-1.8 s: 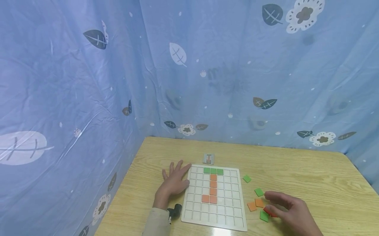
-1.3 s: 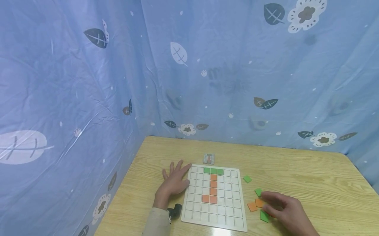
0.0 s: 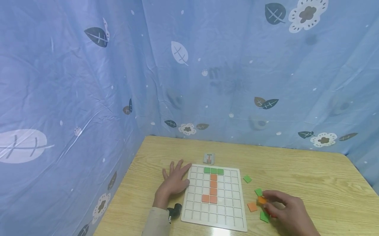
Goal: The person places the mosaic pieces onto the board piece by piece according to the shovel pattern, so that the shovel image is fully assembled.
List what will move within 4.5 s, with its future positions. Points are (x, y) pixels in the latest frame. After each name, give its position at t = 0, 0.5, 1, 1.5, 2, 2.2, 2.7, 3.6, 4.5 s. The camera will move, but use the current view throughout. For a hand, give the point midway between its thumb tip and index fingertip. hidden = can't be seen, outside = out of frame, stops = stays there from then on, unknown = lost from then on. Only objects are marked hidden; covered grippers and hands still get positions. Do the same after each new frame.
orange square tile: (262, 200) (254, 198) (238, 198) (226, 198) (221, 200) stops
right hand: (264, 203) (257, 199) (241, 199) (229, 199) (222, 201) (222, 201) (225, 202) (255, 207) (254, 206)

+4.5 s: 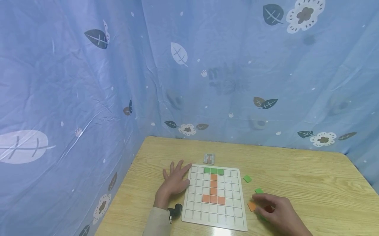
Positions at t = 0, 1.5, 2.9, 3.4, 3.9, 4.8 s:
orange square tile: (252, 206) (252, 205) (221, 207) (214, 208) stops
right hand: (254, 206) (255, 207) (223, 208) (215, 209) (213, 210) (237, 203)

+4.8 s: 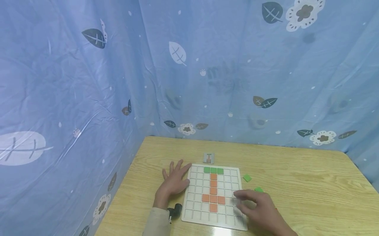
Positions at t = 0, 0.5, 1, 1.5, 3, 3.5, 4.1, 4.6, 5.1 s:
green square tile: (259, 190) (259, 190) (259, 190) (259, 191) (244, 201) (226, 203) (211, 204) (206, 206) (205, 207)
right hand: (237, 202) (260, 186) (260, 186) (260, 191) (247, 202) (229, 204) (213, 205) (207, 207) (206, 208)

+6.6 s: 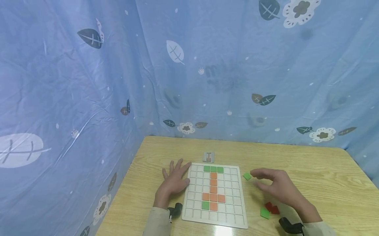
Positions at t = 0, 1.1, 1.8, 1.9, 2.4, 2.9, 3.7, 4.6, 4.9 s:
green square tile: (247, 176) (247, 176) (248, 176) (249, 175) (255, 181) (255, 191) (234, 202) (222, 206) (221, 207)
right hand: (254, 181) (249, 176) (251, 176) (252, 176) (258, 182) (258, 192) (237, 204) (223, 209) (223, 209)

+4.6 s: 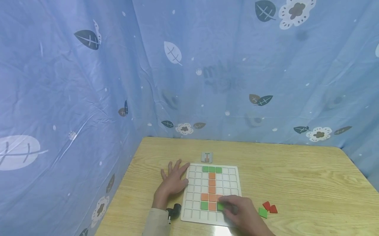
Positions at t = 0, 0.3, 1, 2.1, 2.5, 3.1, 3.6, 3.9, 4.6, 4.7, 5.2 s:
green square tile: (263, 213) (263, 213) (263, 213) (263, 213) (263, 213) (262, 212) (262, 211) (261, 211) (260, 210) (260, 209) (248, 206)
right hand: (222, 209) (221, 209) (227, 208) (272, 217) (271, 217) (264, 213) (265, 213) (264, 214) (263, 211) (263, 210) (251, 208)

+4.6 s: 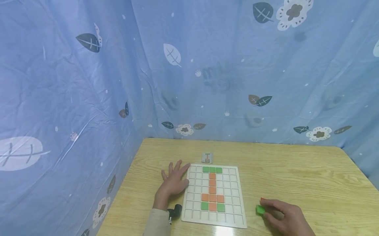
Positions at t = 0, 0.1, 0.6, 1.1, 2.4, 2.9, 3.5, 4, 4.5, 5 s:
green square tile: (261, 210) (260, 209) (248, 206) (230, 210) (212, 216) stops
right hand: (263, 211) (264, 210) (252, 208) (233, 212) (215, 218) (224, 214) (263, 209) (272, 204) (267, 200) (266, 200)

